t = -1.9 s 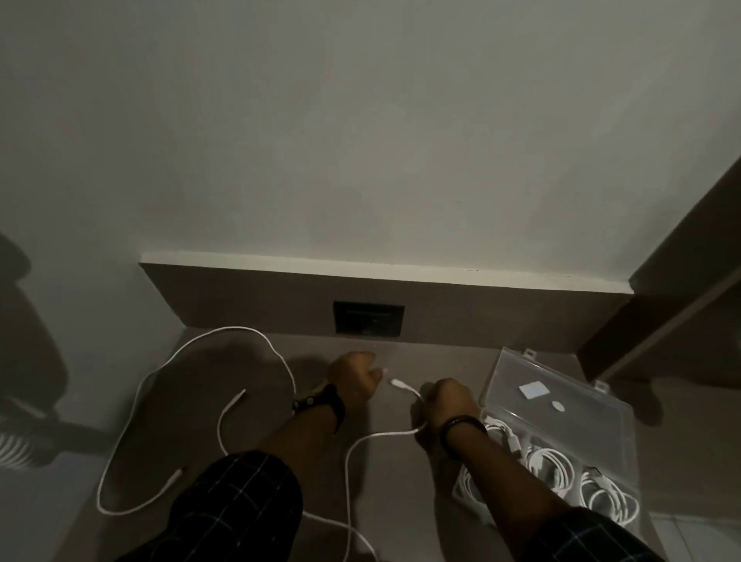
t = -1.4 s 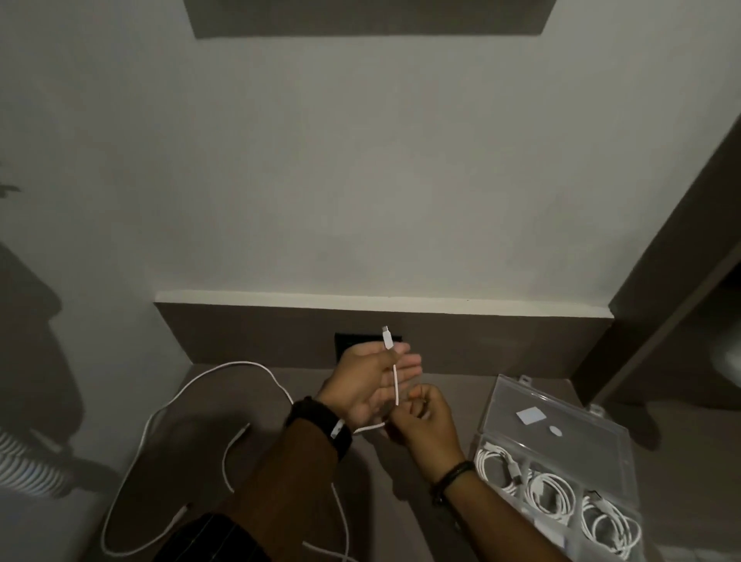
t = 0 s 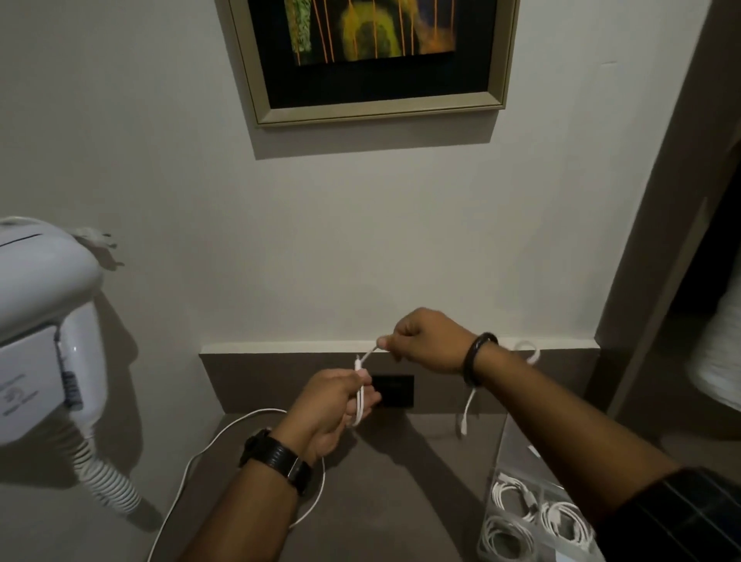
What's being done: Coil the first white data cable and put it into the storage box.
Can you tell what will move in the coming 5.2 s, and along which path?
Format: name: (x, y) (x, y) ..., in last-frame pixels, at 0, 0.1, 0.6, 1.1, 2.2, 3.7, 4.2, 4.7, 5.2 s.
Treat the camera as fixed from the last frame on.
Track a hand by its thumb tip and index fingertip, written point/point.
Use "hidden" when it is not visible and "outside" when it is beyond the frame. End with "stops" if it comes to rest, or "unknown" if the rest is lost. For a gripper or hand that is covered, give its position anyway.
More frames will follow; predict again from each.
white data cable: (360, 394) (351, 368) (379, 395) (360, 357) (386, 393) (559, 492) outside outside outside
left hand: (365, 373)/(378, 382) (349, 354)/(365, 361) (385, 365)/(401, 382) (352, 325)/(375, 341) (385, 359)/(405, 383) (550, 465)/(567, 483) (569, 543)/(561, 546) (555, 553)/(556, 550) (549, 537)/(547, 547)
right hand: (377, 338)/(399, 359) (357, 376)/(374, 402) (395, 370)/(410, 376) (345, 425)/(350, 443) (397, 360)/(416, 368) (558, 484)/(558, 499) outside outside/(560, 533) outside/(580, 553)

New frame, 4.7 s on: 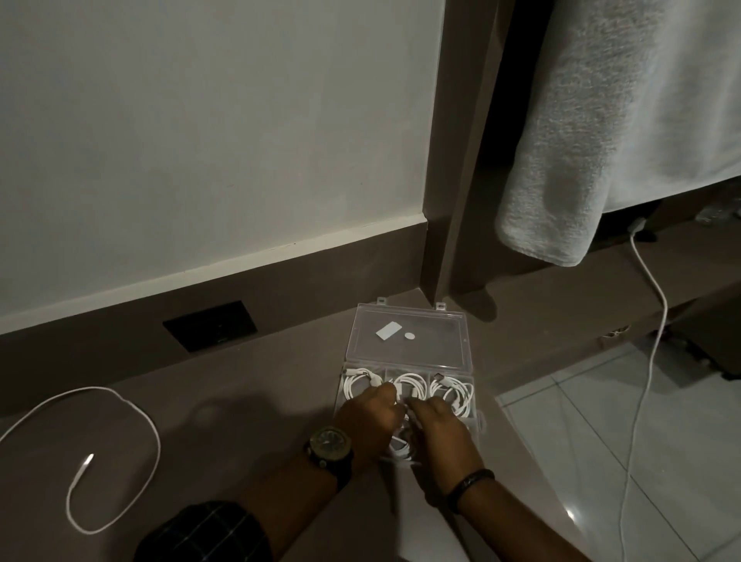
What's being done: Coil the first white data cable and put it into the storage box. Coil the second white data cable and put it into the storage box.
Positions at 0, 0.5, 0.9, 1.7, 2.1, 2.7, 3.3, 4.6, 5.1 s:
white data cable: (90, 389) (90, 389) (90, 389) (90, 389) (90, 389) (90, 389) (90, 389) (193, 390) (214, 335)
left hand: (394, 426)/(395, 423) (386, 417)/(386, 425) (383, 443)/(378, 443) (396, 441)/(390, 436) (373, 441)/(371, 442) (369, 445)/(370, 442) (147, 475)/(126, 483) (76, 352)/(74, 341) (58, 366)/(100, 354)
right hand: (412, 428)/(399, 407) (405, 436)/(414, 417) (429, 434)/(423, 424) (414, 439)/(408, 422) (402, 457)/(417, 451) (417, 439)/(418, 438) (256, 440)/(258, 442) (73, 462)/(103, 460) (139, 349)/(133, 373)

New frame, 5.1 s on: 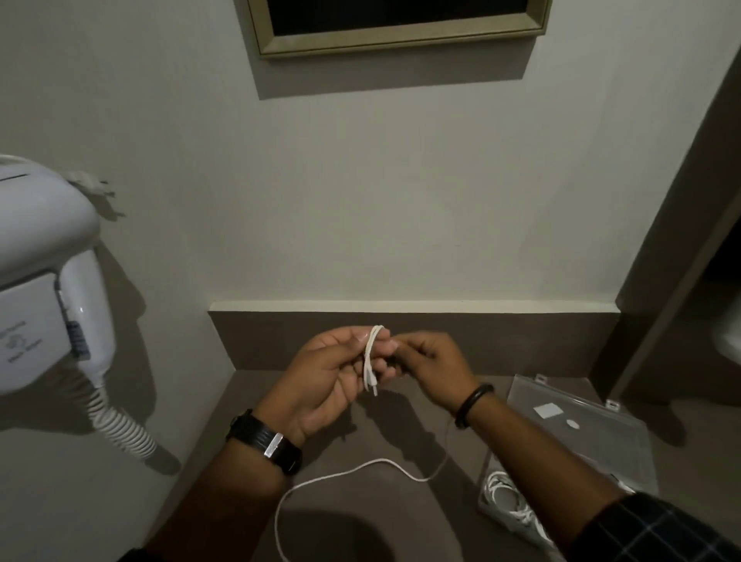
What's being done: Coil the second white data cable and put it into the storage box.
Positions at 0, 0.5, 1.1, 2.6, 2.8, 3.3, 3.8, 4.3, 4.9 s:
white data cable: (370, 362) (373, 367) (361, 330) (379, 344) (396, 366) (482, 414) (621, 495) (615, 552) outside
left hand: (370, 336)/(391, 337) (377, 349)/(392, 352) (347, 312)/(377, 313) (365, 306)/(403, 333) (404, 319)/(426, 370) (543, 348)/(524, 427) (669, 496)/(651, 475) (630, 528)/(610, 526) (586, 547)/(590, 538)
right hand: (392, 345)/(384, 360) (393, 335)/(393, 339) (373, 355)/(383, 366) (396, 357)/(402, 356) (420, 372)/(426, 366) (515, 407)/(512, 390) (666, 505)/(675, 513) outside outside/(638, 561)

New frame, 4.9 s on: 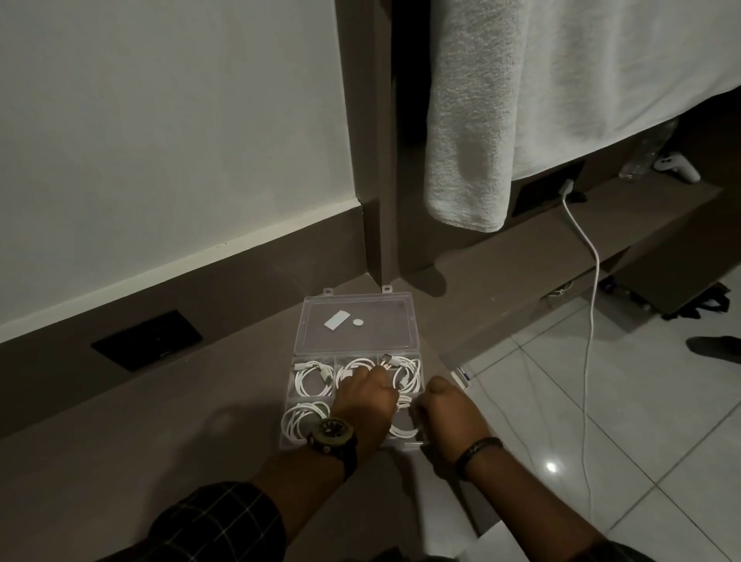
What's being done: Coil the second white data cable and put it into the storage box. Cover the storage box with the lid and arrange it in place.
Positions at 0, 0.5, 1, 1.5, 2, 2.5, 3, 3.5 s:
clear plastic storage box with hinged lid: (354, 371) (354, 371) (357, 376) (354, 374) (357, 399) (359, 399) (355, 392) (323, 341)
left hand: (377, 427)/(375, 421) (395, 389)/(387, 392) (297, 320)/(294, 328) (247, 281)/(283, 308) (312, 439)/(307, 423) (304, 460)/(308, 421) (295, 454)/(305, 440) (294, 431)/(291, 402)
right hand: (416, 413)/(414, 413) (420, 419)/(416, 413) (409, 325)/(424, 318) (427, 276)/(398, 304) (382, 440)/(384, 413) (405, 465)/(401, 425) (409, 459)/(398, 410) (358, 362)/(345, 326)

